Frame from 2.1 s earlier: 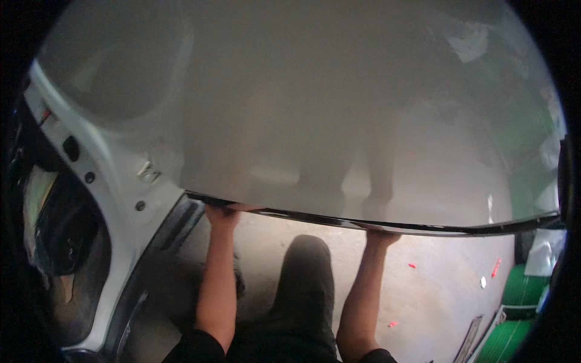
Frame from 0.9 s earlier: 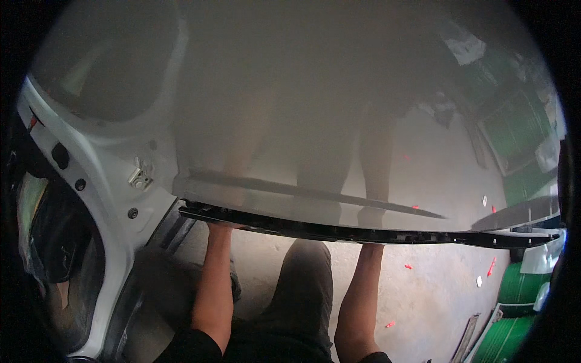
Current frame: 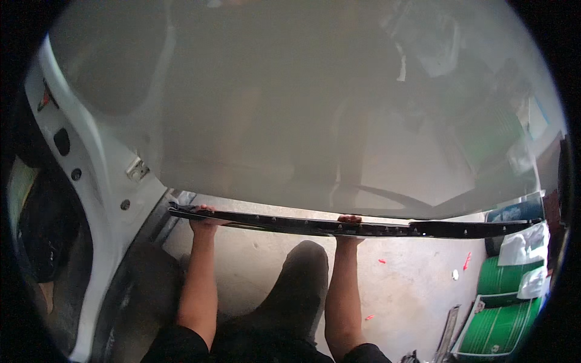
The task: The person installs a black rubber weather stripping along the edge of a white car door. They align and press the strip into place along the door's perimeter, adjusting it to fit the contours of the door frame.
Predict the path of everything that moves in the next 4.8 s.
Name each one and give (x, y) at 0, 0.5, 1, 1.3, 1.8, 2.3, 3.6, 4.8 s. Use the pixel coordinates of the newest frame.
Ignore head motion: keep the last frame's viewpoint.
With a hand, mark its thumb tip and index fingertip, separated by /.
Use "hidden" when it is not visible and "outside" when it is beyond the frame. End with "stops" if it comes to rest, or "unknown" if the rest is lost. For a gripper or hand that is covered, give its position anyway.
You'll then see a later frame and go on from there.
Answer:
left hand: (190, 208)/(195, 209) (190, 198)/(198, 193) (191, 188)/(203, 180) (192, 191)/(204, 182) (193, 191)/(205, 181) (194, 189)/(208, 179) (237, 201)/(225, 176) (188, 192)/(208, 172)
right hand: (367, 220)/(358, 218) (367, 220)/(358, 215) (371, 213)/(361, 197) (372, 213)/(362, 199) (375, 214)/(364, 198) (378, 215)/(365, 198) unknown

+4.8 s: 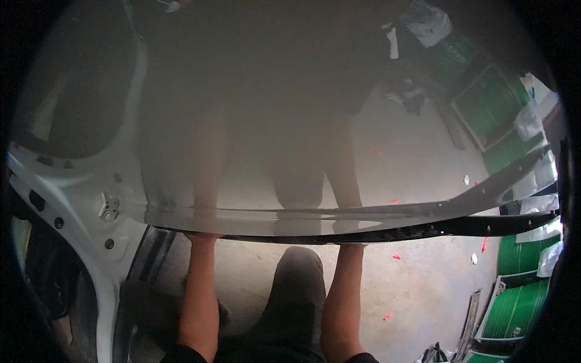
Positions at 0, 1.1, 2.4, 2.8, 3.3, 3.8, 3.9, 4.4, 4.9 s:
left hand: (182, 213)/(199, 190) (225, 215)/(237, 209) (240, 240)/(252, 227) (235, 237)/(248, 220) (238, 238)/(246, 222) (237, 245)/(248, 224) (237, 240)/(248, 222) (239, 234)/(247, 223) (244, 235)/(252, 223)

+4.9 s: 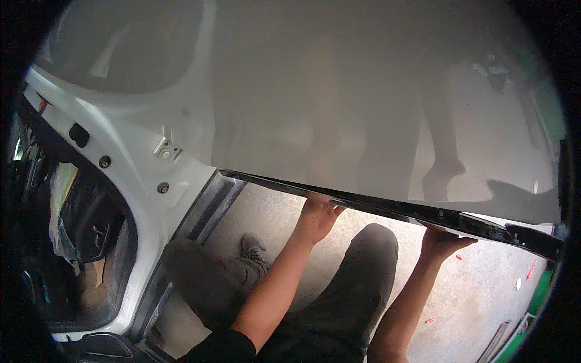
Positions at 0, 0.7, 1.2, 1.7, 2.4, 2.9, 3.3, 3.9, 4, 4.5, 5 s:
long black door trim strip: (436, 218) (442, 217) (450, 221) (452, 220) (451, 222) (452, 224) (449, 223) (450, 226) (450, 225) (451, 222) (447, 221)
left hand: (320, 198)/(332, 185) (310, 194)/(326, 180) (327, 190)/(342, 182) (342, 193)/(351, 180) (338, 192)/(347, 179) (335, 193)/(347, 177) (330, 187)/(346, 176) (333, 188)/(348, 178) (334, 188)/(347, 179) (339, 193)/(348, 177) (338, 194)/(346, 181)
right hand: (477, 235)/(470, 208) (476, 234)/(464, 204) (468, 227)/(463, 204) (472, 235)/(464, 204) (468, 232)/(456, 202) (466, 223)/(456, 201) (462, 224)/(451, 203) (456, 220)/(452, 203) (465, 224)/(454, 201) (447, 221)/(454, 210) (471, 228)/(463, 202)

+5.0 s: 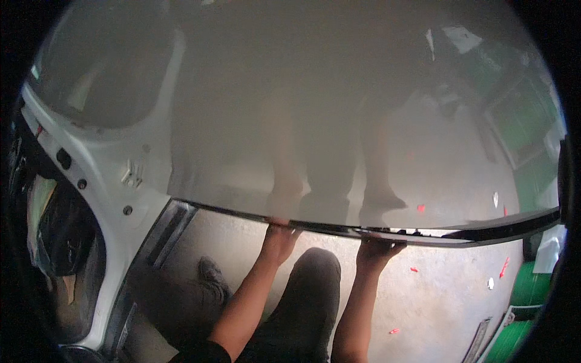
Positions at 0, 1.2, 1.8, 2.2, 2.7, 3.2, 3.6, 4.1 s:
long black door trim strip: (381, 236) (347, 217) (351, 204) (321, 210) (346, 221) (372, 227) (396, 233) (398, 231)
left hand: (277, 218)/(284, 206) (320, 213)/(322, 192) (337, 215)/(334, 193) (329, 210)/(323, 187) (312, 217)/(315, 198) (314, 222)/(316, 208) (342, 219)/(350, 211) (346, 208)/(361, 207)
right hand: (409, 240)/(399, 219) (204, 287)/(207, 283) (219, 253)/(224, 250) (267, 247)/(272, 242) (323, 262)/(329, 254) (329, 309)/(339, 303) (364, 272)/(375, 277) (474, 257)/(480, 254)

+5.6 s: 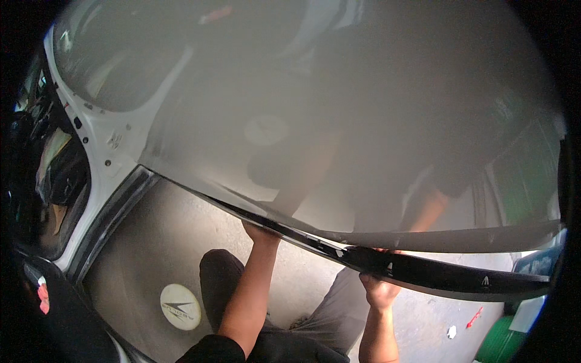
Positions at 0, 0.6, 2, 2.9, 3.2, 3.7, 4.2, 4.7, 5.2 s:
long black door trim strip: (304, 241) (300, 239) (294, 233) (312, 226) (299, 223) (299, 230) (292, 235) (294, 231) (293, 237)
left hand: (245, 207)/(260, 201) (253, 202)/(267, 191) (241, 208)/(260, 186) (265, 211)/(281, 196) (290, 208)/(308, 200) (252, 208)/(265, 202) (248, 202)/(262, 192) (243, 200)/(256, 190) (244, 203)/(258, 195)
right hand: (356, 273)/(378, 250) (369, 266)/(387, 247) (368, 271)/(392, 250) (217, 263)/(220, 259) (232, 230)/(239, 226) (360, 276)/(370, 270) (342, 258)/(365, 242) (335, 261)/(360, 243) (339, 261)/(345, 245)

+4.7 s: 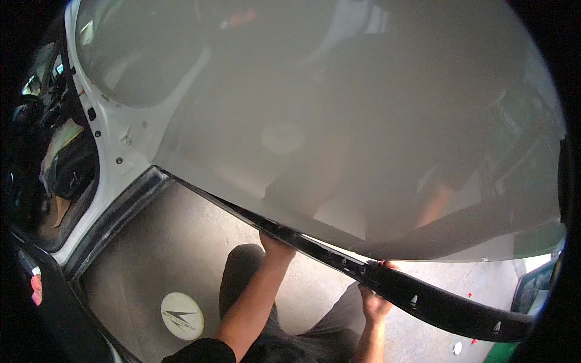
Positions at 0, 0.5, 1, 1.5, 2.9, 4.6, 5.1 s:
long black door trim strip: (318, 251) (313, 256) (317, 256) (323, 253) (328, 237) (338, 248) (335, 246)
left hand: (264, 215)/(278, 205) (263, 218)/(279, 210) (264, 218)/(279, 209) (264, 213)/(280, 201) (299, 217)/(310, 212) (278, 217)/(294, 204) (269, 207)/(282, 195)
right hand: (358, 283)/(385, 265) (357, 282)/(364, 265) (361, 282)/(378, 264) (363, 281)/(376, 266) (269, 269)/(275, 264) (264, 290)/(267, 286) (321, 282)/(329, 278)

